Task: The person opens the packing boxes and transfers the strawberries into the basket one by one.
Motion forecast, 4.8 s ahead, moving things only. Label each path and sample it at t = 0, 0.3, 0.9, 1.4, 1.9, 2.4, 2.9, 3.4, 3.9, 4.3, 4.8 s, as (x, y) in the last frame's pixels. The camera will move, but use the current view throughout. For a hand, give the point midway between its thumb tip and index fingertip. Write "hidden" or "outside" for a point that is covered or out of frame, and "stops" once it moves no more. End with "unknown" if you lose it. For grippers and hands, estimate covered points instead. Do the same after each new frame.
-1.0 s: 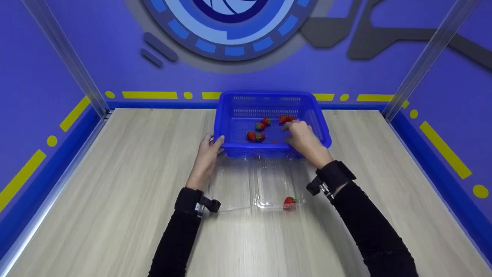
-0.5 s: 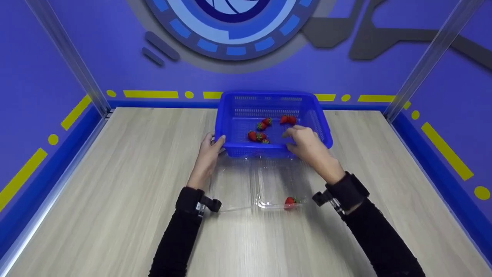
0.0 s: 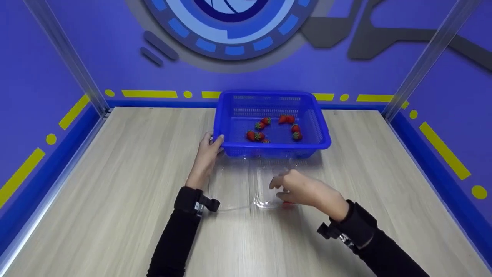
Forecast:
red strawberry with green top: (288, 204) hidden hidden hidden (280, 193) (279, 192) (283, 178) (287, 172) (280, 145) (281, 127) (281, 136)
right hand: (277, 193) (276, 197) (284, 195) (285, 196) (282, 198) (282, 199) (282, 183) (285, 175) (278, 150) (282, 133) (282, 132)

